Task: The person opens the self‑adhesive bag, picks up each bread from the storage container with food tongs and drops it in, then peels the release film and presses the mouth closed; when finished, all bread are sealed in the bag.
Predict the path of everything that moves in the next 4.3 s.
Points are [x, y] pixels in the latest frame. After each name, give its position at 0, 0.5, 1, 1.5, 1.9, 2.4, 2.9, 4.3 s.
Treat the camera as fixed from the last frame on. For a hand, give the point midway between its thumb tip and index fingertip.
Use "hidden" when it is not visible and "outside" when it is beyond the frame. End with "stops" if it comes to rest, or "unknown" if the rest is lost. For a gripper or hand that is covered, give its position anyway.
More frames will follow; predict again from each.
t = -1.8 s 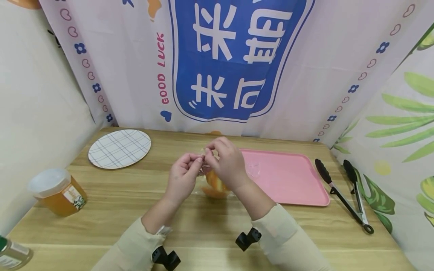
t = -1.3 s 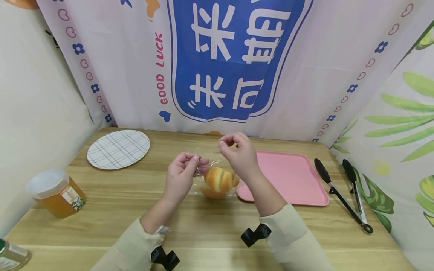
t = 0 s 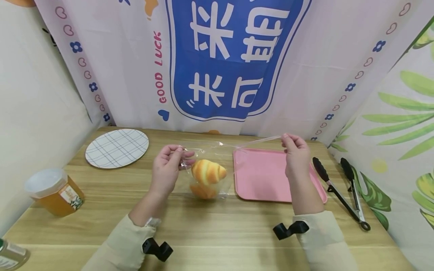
thin clear release film strip: [261, 141] [275, 143] [284, 163] [293, 187] [317, 203] [296, 224] [293, 224] hidden
right hand: [278, 135] [298, 137] [307, 144] [310, 174] [314, 201] [312, 210] [301, 188] [240, 146]

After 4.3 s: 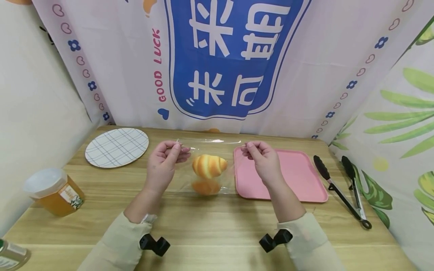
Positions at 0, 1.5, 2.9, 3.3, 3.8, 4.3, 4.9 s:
clear plastic bag with bread: [209, 169] [213, 170] [214, 175] [215, 177] stops
left hand: [175, 145] [184, 152] [178, 150] [179, 155] [184, 157] [184, 157] [190, 154]
right hand: [240, 145] [232, 153] [240, 151] [244, 156] [245, 158] [242, 160] [241, 157]

